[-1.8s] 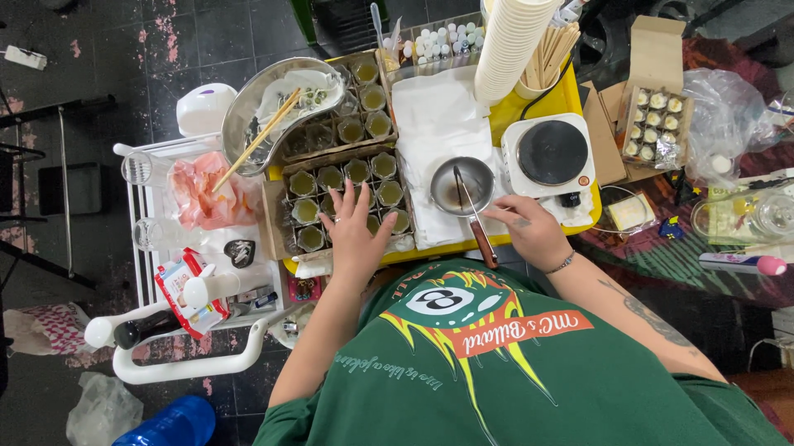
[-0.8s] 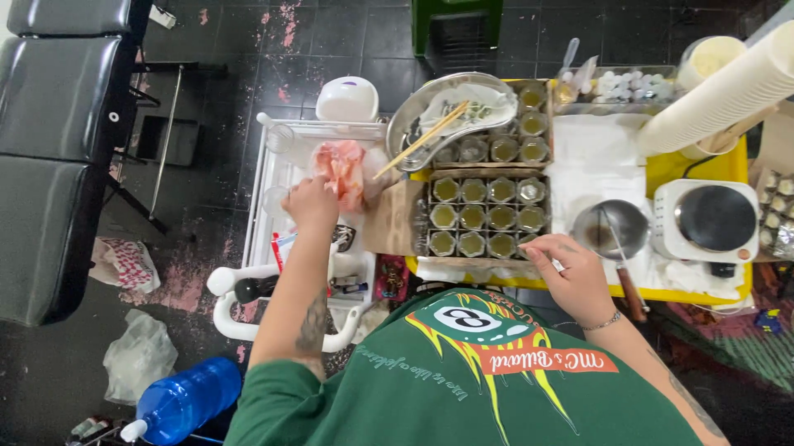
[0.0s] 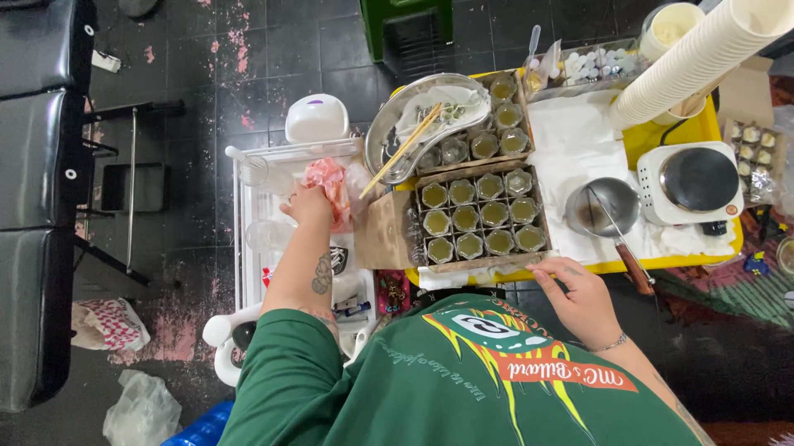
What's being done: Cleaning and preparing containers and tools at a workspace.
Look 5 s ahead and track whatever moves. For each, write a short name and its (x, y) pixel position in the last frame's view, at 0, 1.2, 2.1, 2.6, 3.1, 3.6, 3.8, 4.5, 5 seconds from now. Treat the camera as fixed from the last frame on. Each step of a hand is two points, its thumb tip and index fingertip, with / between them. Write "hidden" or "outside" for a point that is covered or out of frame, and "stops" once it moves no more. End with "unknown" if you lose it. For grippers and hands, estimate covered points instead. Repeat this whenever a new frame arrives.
white paper tissue: hidden (298, 201) (568, 251) (572, 207) (579, 257) (593, 258) (586, 216) (632, 286) (635, 268)
left hand: (319, 196)/(319, 194) (278, 187)/(276, 190) (513, 211)/(583, 219) (553, 203)/(577, 197) (558, 235)/(589, 229) (544, 232)/(583, 233) (571, 234)/(576, 212) (631, 320)/(613, 293) (582, 264)/(577, 223)
right hand: (538, 277)/(535, 269) (539, 272)/(534, 267) (594, 225)/(585, 214) (612, 232)/(633, 184) (585, 278)/(596, 241) (606, 273)/(658, 252) (677, 262)/(658, 190) (624, 281)/(603, 266) (647, 283)/(663, 273)

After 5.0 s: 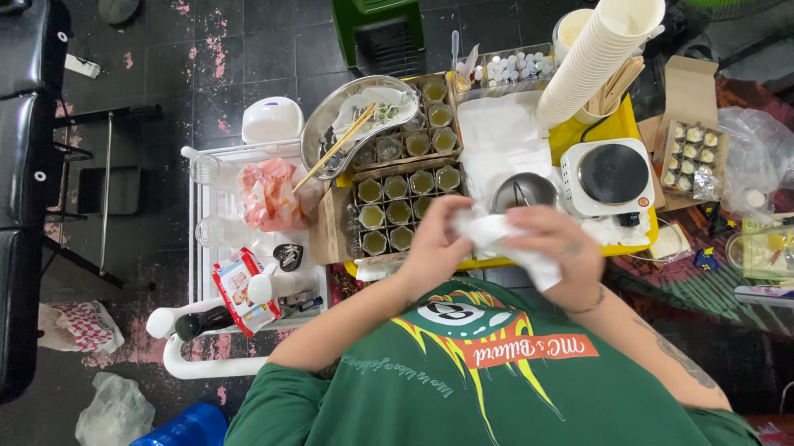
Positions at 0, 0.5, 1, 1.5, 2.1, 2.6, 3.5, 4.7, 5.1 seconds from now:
red and white wet wipes pack: (246, 291) (246, 291) (246, 291) (246, 291) (246, 291) (246, 291) (246, 291) (259, 278) (256, 274)
white paper tissue: (506, 240) (494, 266) (477, 243) (487, 259) (491, 269) (372, 276) hidden hidden hidden
left hand: (472, 240)/(470, 204) (484, 256)/(465, 192) (478, 227)/(488, 202) (484, 251)/(483, 246) (485, 279)/(489, 270) (375, 284)/(368, 276) (400, 279)/(383, 264) (276, 272)/(256, 266) (268, 271)/(247, 260)
right hand: (508, 252)/(509, 238) (506, 265)/(487, 252) (498, 257)/(479, 223) (514, 250)/(497, 218) (500, 260)/(506, 253) (512, 242)/(513, 231) (512, 233)/(500, 226) (443, 221)/(432, 219) (440, 224)/(428, 221)

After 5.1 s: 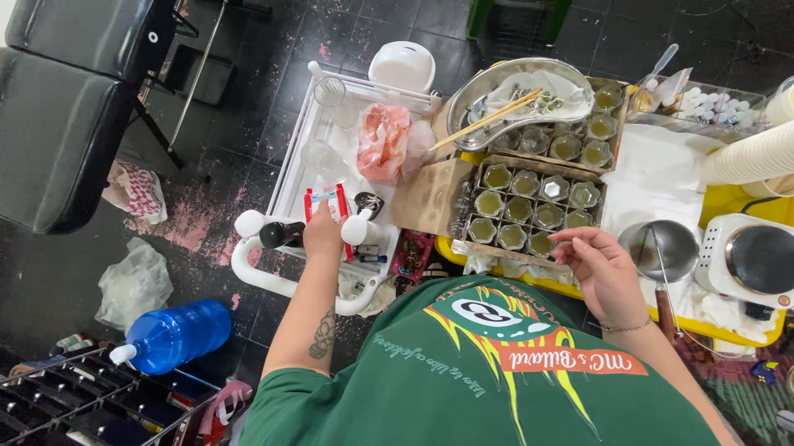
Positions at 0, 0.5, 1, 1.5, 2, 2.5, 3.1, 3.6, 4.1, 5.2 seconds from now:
red and white wet wipes pack: (326, 216) (327, 217) (329, 221) (334, 220) (331, 218) (330, 219) (332, 218) (330, 218) (334, 218) (473, 191)
left hand: (344, 218)/(326, 199) (340, 217)/(328, 202) (328, 221)/(324, 204) (333, 227)/(335, 225) (330, 220)/(331, 221) (326, 219)/(328, 220) (326, 219)/(326, 216) (326, 218)/(328, 220) (317, 215)/(318, 205) (420, 200)/(411, 178)
right hand: (580, 243)/(566, 235) (578, 241)/(564, 235) (570, 234)/(558, 228) (564, 230)/(549, 225) (566, 230)/(552, 225) (561, 231)/(546, 226) (554, 232)/(538, 226) (547, 233)/(533, 229) (521, 228)/(507, 223) (516, 223)/(531, 194)

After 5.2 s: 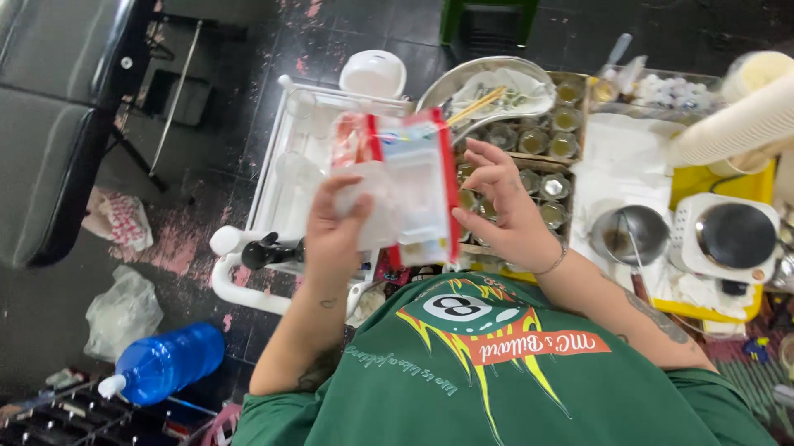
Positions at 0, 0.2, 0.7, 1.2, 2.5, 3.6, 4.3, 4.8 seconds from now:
red and white wet wipes pack: (412, 188) (472, 199) (528, 207) (526, 218) (259, 229) (289, 237) (296, 251) (296, 251)
white wet wipe: hidden hidden hidden hidden (598, 243) (556, 239) (556, 231) (581, 237)
left hand: (367, 201)/(357, 181) (426, 209)/(421, 193) (493, 221)/(497, 208) (490, 218)/(489, 196) (242, 228)/(232, 210) (270, 241)/(273, 228) (519, 227)/(527, 203) (567, 224)/(567, 224)
right hand: (458, 216)/(468, 187) (501, 212)/(511, 197) (547, 228)/(554, 217) (543, 233)/(550, 228) (629, 192)/(622, 206) (590, 201)/(584, 205) (594, 200)/(591, 202) (649, 240)/(650, 219)

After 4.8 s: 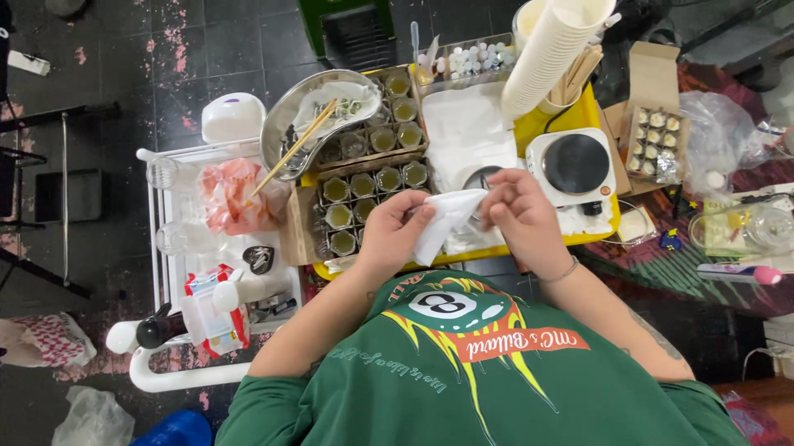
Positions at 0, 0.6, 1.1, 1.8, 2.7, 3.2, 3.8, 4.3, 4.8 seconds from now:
white wet wipe: (444, 219) (497, 233) (516, 241) (471, 241) (402, 242) (403, 219) (485, 199) (498, 224) (447, 259)
left hand: (433, 210)/(436, 209) (470, 244)/(454, 211) (504, 247)/(499, 244) (447, 240)/(453, 231) (386, 203)/(427, 188) (373, 202)/(407, 199) (477, 291)/(476, 214) (426, 266)/(471, 218) (468, 275)/(476, 222)
right hand: (492, 205)/(490, 185) (526, 193)/(527, 195) (528, 255)/(522, 216) (471, 254)/(476, 233) (466, 197)/(436, 159) (435, 236)/(409, 226) (482, 186)/(460, 227) (560, 175)/(530, 201) (460, 216)/(420, 218)

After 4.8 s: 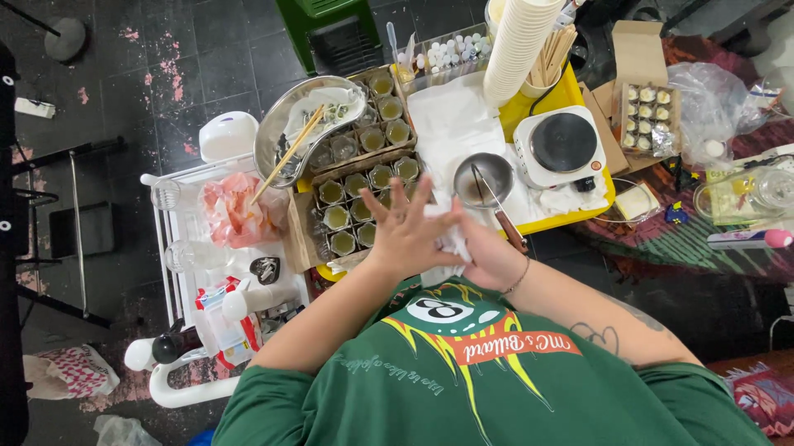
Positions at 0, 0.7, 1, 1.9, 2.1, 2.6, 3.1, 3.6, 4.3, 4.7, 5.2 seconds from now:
white wet wipe: (448, 245) (468, 219) (488, 211) (462, 238) (446, 222) (432, 238) (421, 225) (413, 246) (355, 270) (379, 264) (379, 264)
left hand: (470, 259)/(470, 205) (480, 280)/(482, 217) (472, 295)/(480, 240) (449, 232)/(450, 225) (428, 219)/(427, 216) (397, 250)/(375, 211) (393, 260)/(384, 218) (370, 264)/(373, 223) (288, 281)/(275, 250) (286, 259)/(280, 240) (369, 229)/(369, 217)
right hand: (455, 202)/(418, 209) (495, 183)/(433, 177) (530, 175)/(473, 177) (457, 241)/(431, 211) (472, 219)/(456, 201) (476, 208)/(460, 206) (426, 220)/(438, 202) (422, 261)/(417, 241) (364, 278)/(355, 265) (398, 272)/(381, 265) (500, 231)/(501, 220)

